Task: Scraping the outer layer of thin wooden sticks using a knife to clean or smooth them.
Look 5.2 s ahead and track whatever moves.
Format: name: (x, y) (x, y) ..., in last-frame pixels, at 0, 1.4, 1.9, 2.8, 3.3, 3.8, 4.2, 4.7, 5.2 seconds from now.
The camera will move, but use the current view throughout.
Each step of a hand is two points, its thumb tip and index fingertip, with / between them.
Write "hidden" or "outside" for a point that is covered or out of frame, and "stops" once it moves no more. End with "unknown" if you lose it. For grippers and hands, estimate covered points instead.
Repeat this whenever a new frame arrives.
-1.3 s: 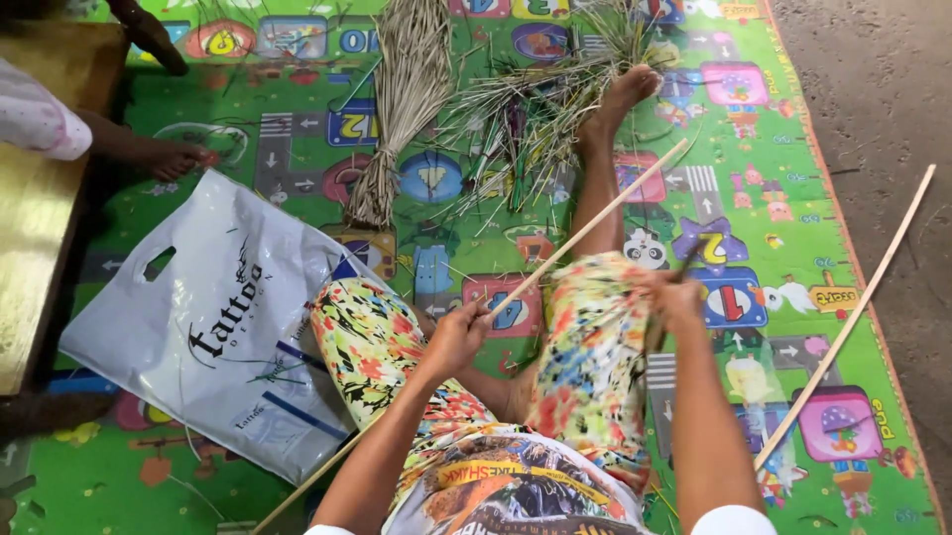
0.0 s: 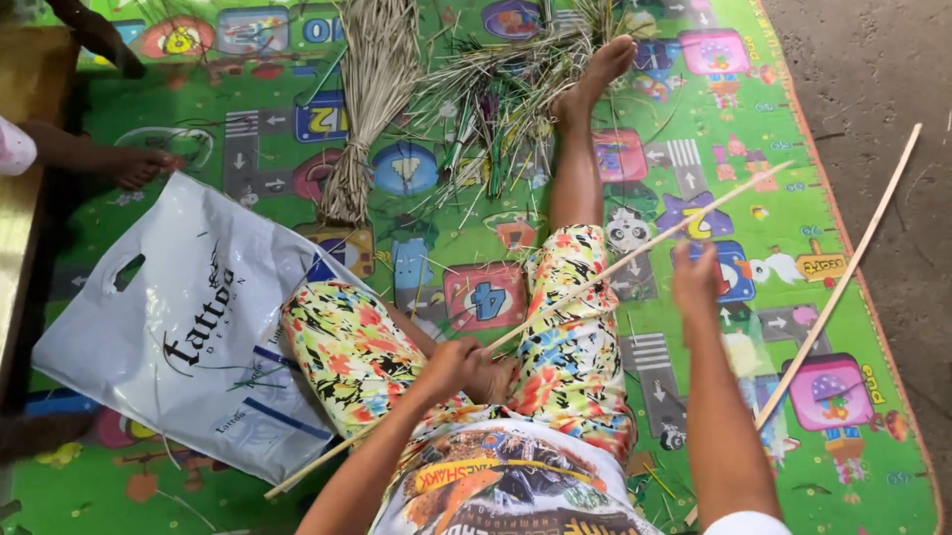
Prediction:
thin wooden stick: (528, 324) (561, 307) (534, 331) (548, 323) (545, 327) (518, 346) (503, 362) (464, 398) (504, 369)
small dark knife: (686, 256) (590, 299) (590, 299) (612, 296) (589, 300) stops
left hand: (488, 363)/(489, 364) (550, 329)/(547, 327) (528, 352)/(525, 349) (563, 335)/(564, 332) (574, 309)/(568, 312) (549, 332)/(547, 336) (507, 375)/(507, 375) (431, 428)/(423, 443) (562, 329)/(557, 331)
right hand: (671, 249)/(691, 246) (583, 305)/(592, 300) (583, 304)/(592, 298) (605, 307)/(611, 296) (584, 305)/(589, 300) stops

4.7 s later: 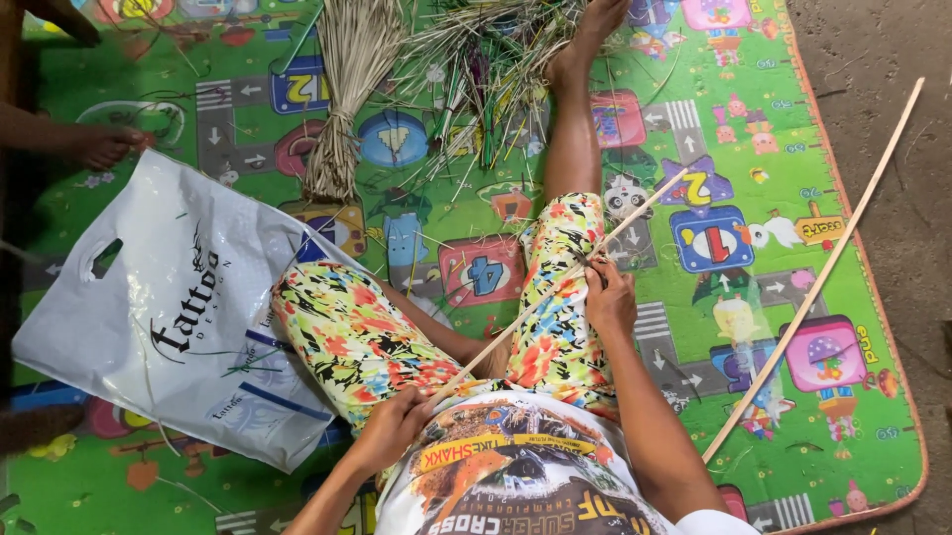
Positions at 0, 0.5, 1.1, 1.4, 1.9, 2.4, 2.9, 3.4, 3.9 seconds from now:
thin wooden stick: (463, 373) (502, 342) (471, 363) (449, 385) (416, 404) (471, 357) (446, 377) (411, 419) (383, 440)
left hand: (430, 404)/(423, 419) (561, 300)/(555, 302) (516, 338)/(517, 340) (474, 371)/(478, 373) (432, 396)/(430, 409) (568, 291)/(562, 286) (528, 321)/(524, 327) (460, 382)/(458, 394) (413, 424)/(405, 441)

